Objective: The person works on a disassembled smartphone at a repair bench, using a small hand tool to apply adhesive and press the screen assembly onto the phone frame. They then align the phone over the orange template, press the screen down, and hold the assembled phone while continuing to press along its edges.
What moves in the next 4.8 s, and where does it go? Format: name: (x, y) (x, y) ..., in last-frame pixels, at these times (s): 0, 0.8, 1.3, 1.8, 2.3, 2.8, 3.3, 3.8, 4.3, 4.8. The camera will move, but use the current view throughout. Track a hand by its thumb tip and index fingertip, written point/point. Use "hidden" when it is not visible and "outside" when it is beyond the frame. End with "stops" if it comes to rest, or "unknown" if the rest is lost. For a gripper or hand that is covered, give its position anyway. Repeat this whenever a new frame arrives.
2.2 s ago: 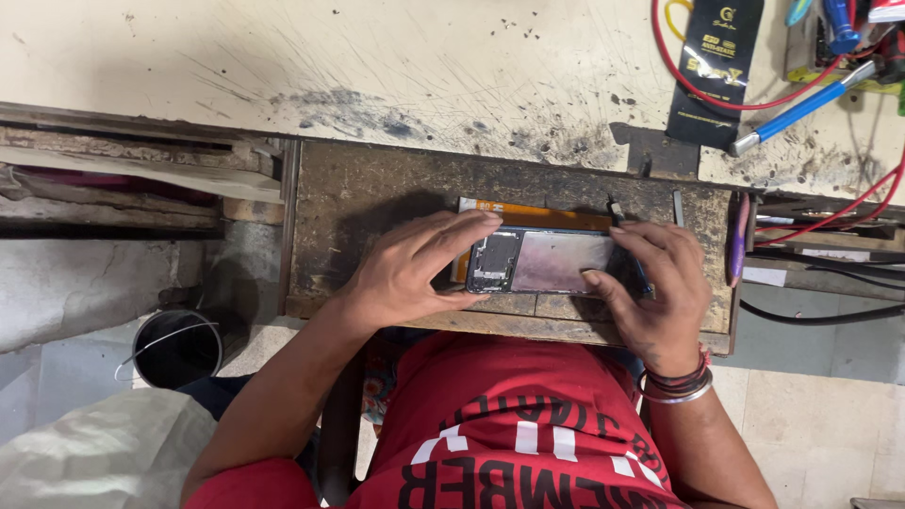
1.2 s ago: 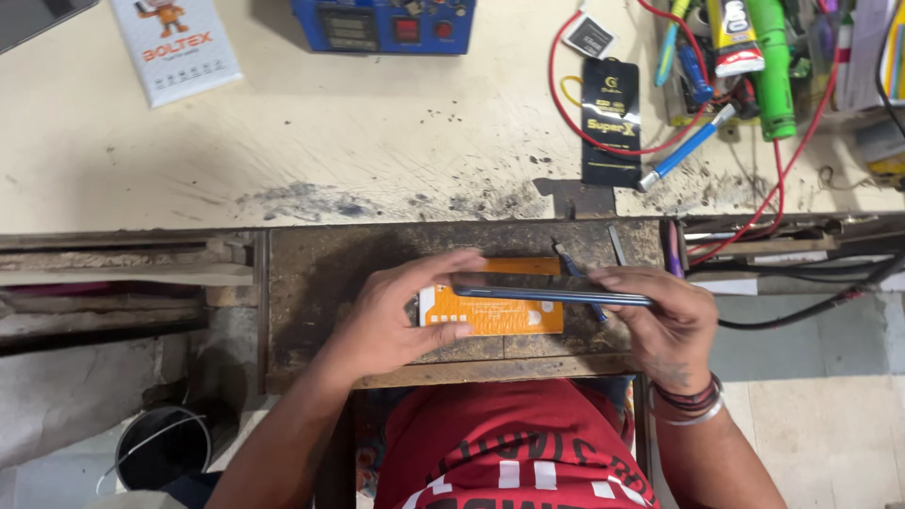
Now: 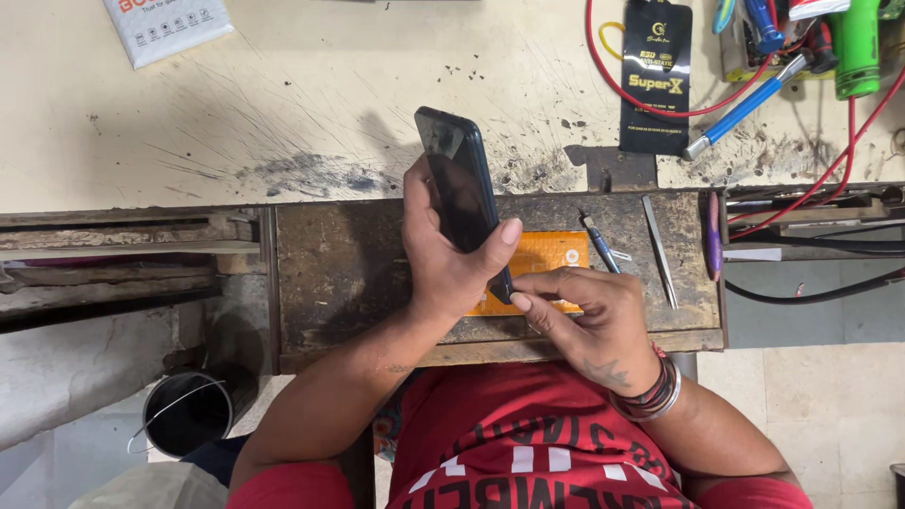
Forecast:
dark smartphone without back cover: (464, 195) (470, 201) (479, 208) (476, 196) (486, 195) (497, 193) (495, 193) (447, 191) (423, 178) (436, 175)
left hand: (515, 222)/(455, 155) (536, 231)/(430, 170) (544, 238)/(434, 179) (538, 221)/(429, 166) (541, 225)/(439, 167) (546, 227)/(448, 165) (544, 226)/(446, 164) (515, 210)/(404, 159) (492, 191)/(381, 151) (501, 191)/(400, 145)
right hand: (521, 301)/(521, 284) (528, 285)/(533, 272) (515, 282)/(539, 265) (527, 273)/(536, 249) (529, 273)/(532, 253) (523, 275)/(528, 258) (520, 275)/(527, 255) (560, 230)/(566, 219) (502, 71)/(509, 56) (500, 62)/(507, 42)

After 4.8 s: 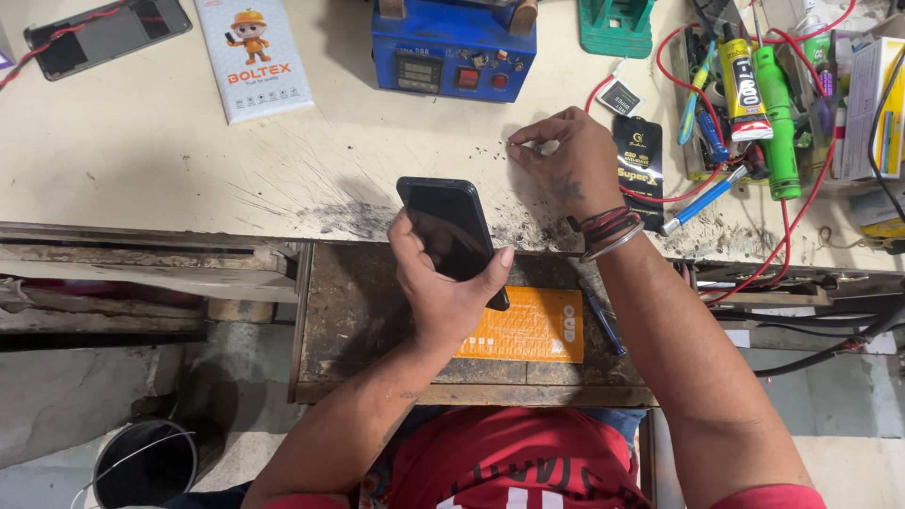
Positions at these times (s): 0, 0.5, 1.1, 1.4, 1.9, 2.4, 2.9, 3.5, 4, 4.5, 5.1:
dark smartphone without back cover: (451, 233) (454, 231) (460, 231) (487, 249) (555, 320) (554, 338) (553, 338) (548, 346) (554, 345) stops
left hand: (507, 251)/(422, 206) (507, 250)/(429, 203) (510, 252)/(434, 202) (524, 268)/(488, 209) (577, 332)/(574, 299) (580, 348)/(566, 332) (578, 347)/(563, 330) (568, 348)/(557, 344) (580, 348)/(566, 345) (587, 349)/(567, 335) (583, 351)/(563, 335)
right hand: (508, 150)/(515, 135) (521, 147)/(518, 126) (521, 143)/(524, 116) (565, 226)/(570, 207) (565, 419)/(547, 403) (571, 427)/(544, 406) (575, 412)/(557, 386) (571, 403)/(549, 383) (576, 419)/(553, 396) (585, 420)/(564, 400) (586, 407)/(566, 386)

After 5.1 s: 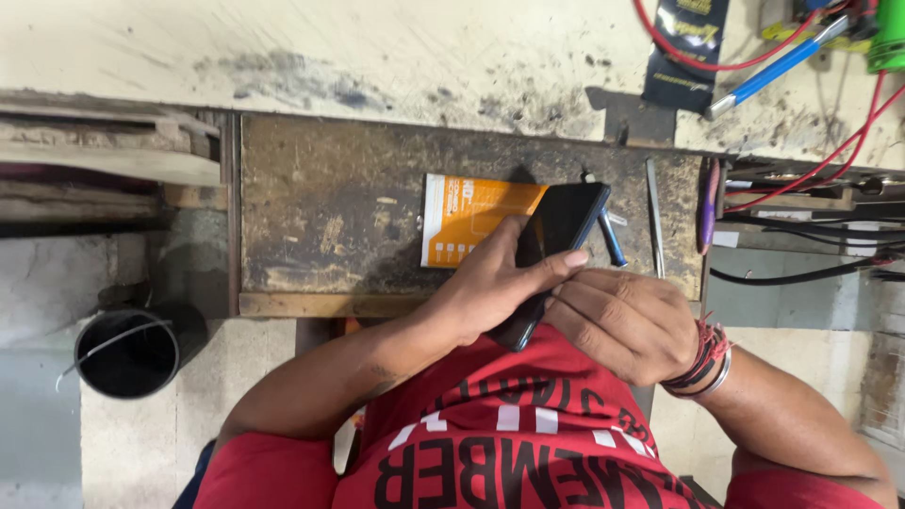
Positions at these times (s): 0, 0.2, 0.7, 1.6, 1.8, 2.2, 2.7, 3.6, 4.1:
dark smartphone without back cover: (550, 254) (544, 266) (531, 283) (522, 287) (523, 289) (533, 287) (539, 281) (517, 290) (504, 287)
left hand: (578, 259)/(556, 239) (568, 262)/(553, 244) (549, 298)/(547, 260) (546, 299)/(544, 258) (543, 302)/(537, 268) (540, 260)/(547, 262) (548, 261)/(550, 256) (520, 286)/(551, 279) (513, 282)/(553, 272)
right hand: (574, 320)/(556, 298) (570, 315)/(562, 295) (581, 254)/(608, 238) (582, 260)/(599, 239) (586, 266)/(599, 246) (568, 302)/(573, 273) (552, 340)/(535, 317) (568, 262)/(607, 231) (558, 257)/(594, 232)

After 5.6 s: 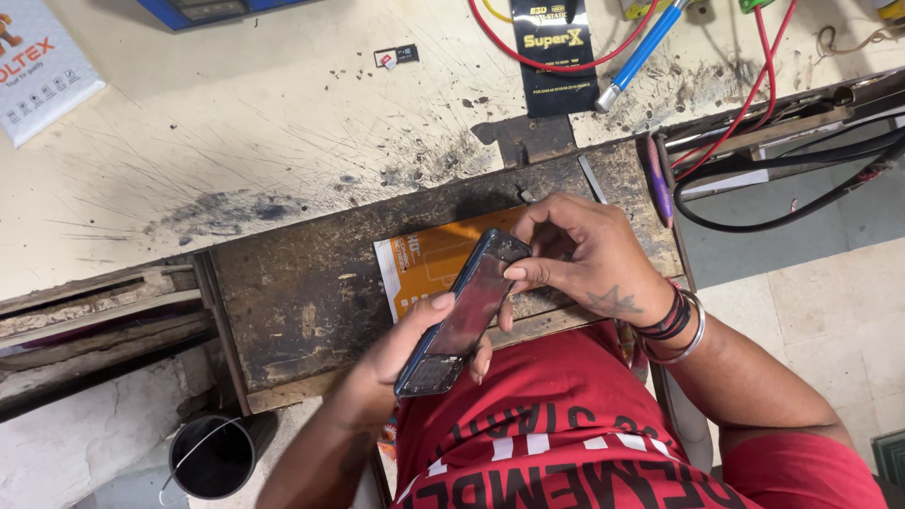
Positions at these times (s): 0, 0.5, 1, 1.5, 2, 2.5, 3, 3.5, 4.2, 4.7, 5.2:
dark smartphone without back cover: (464, 314) (458, 273) (463, 270) (471, 267) (472, 268) (470, 272) stops
blue-handled craft knife: (527, 199) (548, 216) (573, 199) (566, 233) (546, 227) (539, 225) (532, 224) (526, 222) hidden hidden hidden
left hand: (447, 292)/(508, 294) (450, 274)/(452, 250) (460, 273)/(458, 227) (478, 278)/(481, 208) (480, 278)/(478, 213) (480, 277)/(467, 226) (482, 273)/(473, 223) stops
right hand: (515, 274)/(526, 247) (558, 246)/(575, 222) (592, 221)/(609, 212) (601, 245)/(589, 222) (577, 238)/(570, 218) (564, 241)/(548, 231) (565, 221)/(557, 210) (574, 222)/(566, 207) (585, 230)/(541, 209) stops

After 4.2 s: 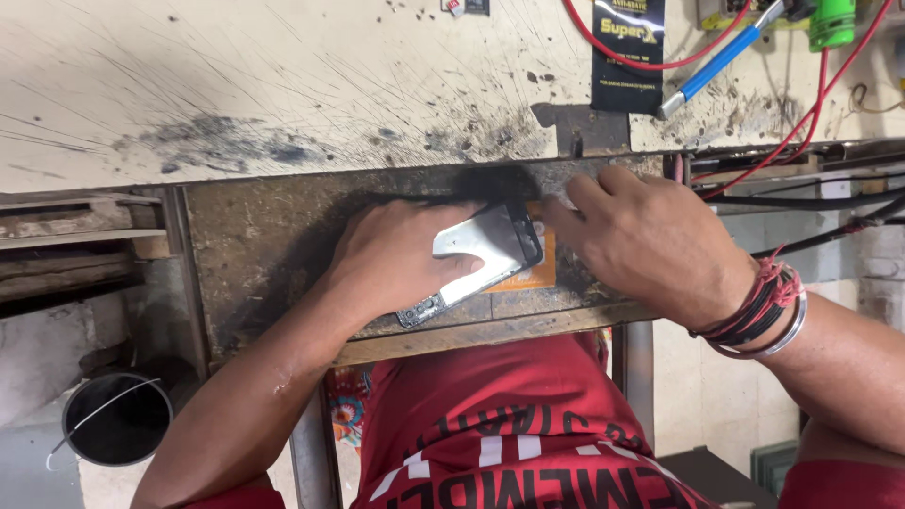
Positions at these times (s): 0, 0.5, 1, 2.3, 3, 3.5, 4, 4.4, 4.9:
right hand: (593, 236)/(553, 207) (593, 233)/(557, 206) (591, 237)/(557, 209) (546, 236)/(546, 220) (551, 241)/(549, 222) (551, 231)/(554, 216) (553, 241)/(541, 220) (542, 229)/(538, 214) (531, 244)/(536, 200)

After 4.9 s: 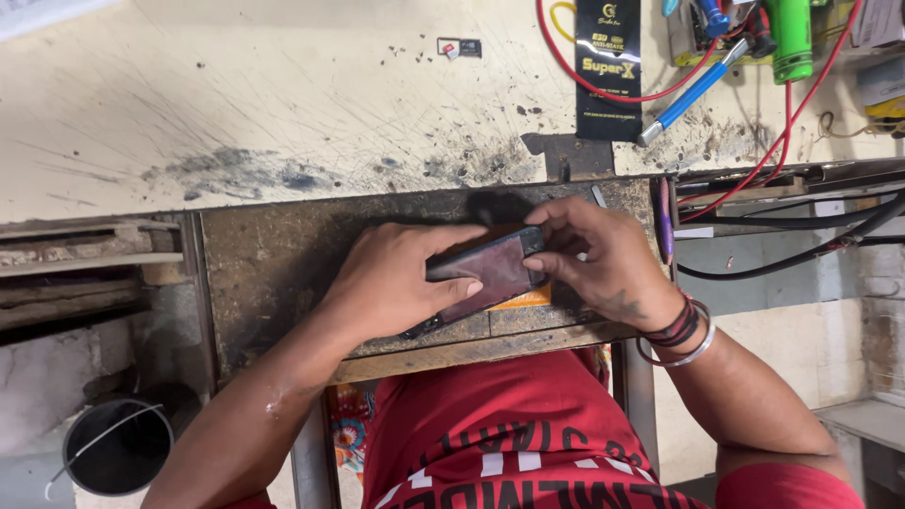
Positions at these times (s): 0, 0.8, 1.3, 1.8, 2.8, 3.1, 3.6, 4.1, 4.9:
dark smartphone without back cover: (472, 280) (471, 280) (471, 275) (466, 280) (459, 280) (459, 277) (458, 275) (450, 275) (443, 275)
blue-handled craft knife: (559, 205) (559, 205) (559, 205) (559, 205) (559, 205) (559, 205) (559, 205) (573, 219) (545, 256)
left hand: (480, 286)/(482, 228) (465, 268)/(496, 251) (465, 262)/(494, 251) (466, 264)/(499, 259) (454, 251)/(492, 244) (452, 251)/(489, 243) (446, 248)/(483, 236) (449, 258)/(479, 249) (431, 231)/(462, 271)
right hand: (528, 264)/(532, 222) (517, 263)/(544, 224) (517, 262)/(546, 227) (511, 269)/(545, 236) (523, 262)/(547, 247) (523, 256)/(544, 246) (521, 258)/(543, 237) (561, 261)/(578, 247) (569, 274)/(557, 253)

